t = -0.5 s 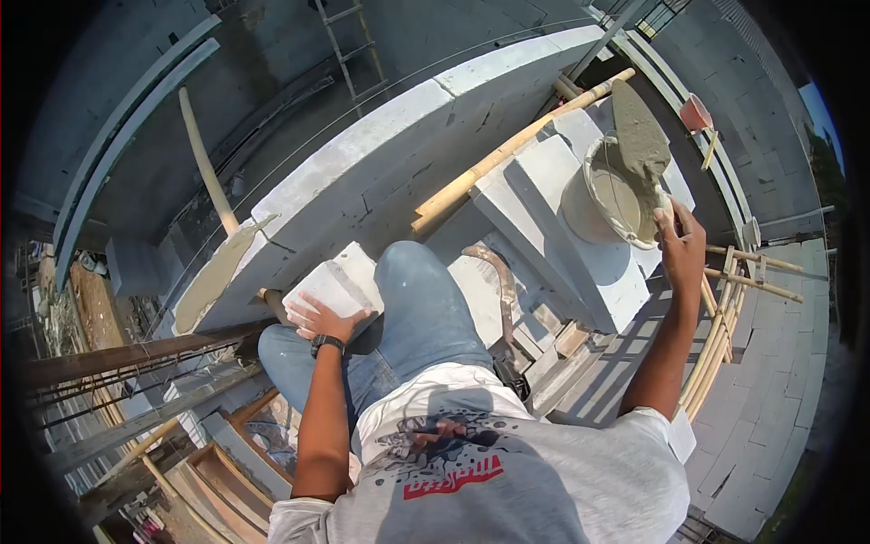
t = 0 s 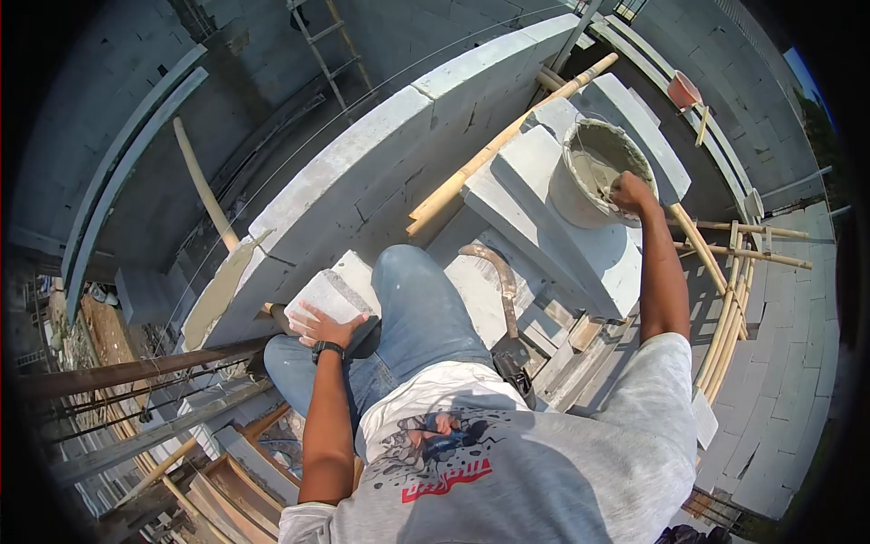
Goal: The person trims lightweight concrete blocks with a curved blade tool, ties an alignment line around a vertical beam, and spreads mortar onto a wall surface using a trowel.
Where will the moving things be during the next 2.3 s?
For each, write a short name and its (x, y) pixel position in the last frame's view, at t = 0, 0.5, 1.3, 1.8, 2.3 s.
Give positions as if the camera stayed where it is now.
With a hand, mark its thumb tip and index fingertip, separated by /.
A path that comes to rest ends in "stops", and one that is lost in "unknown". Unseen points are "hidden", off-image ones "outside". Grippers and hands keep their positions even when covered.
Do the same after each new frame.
pointed mortar trowel: (606, 185) (645, 188) (307, 199) (240, 254) (228, 265)
right hand: (616, 196)/(622, 195) (668, 220)/(663, 223) (352, 206)/(352, 196) (283, 232)/(265, 228) (260, 270)/(267, 256)

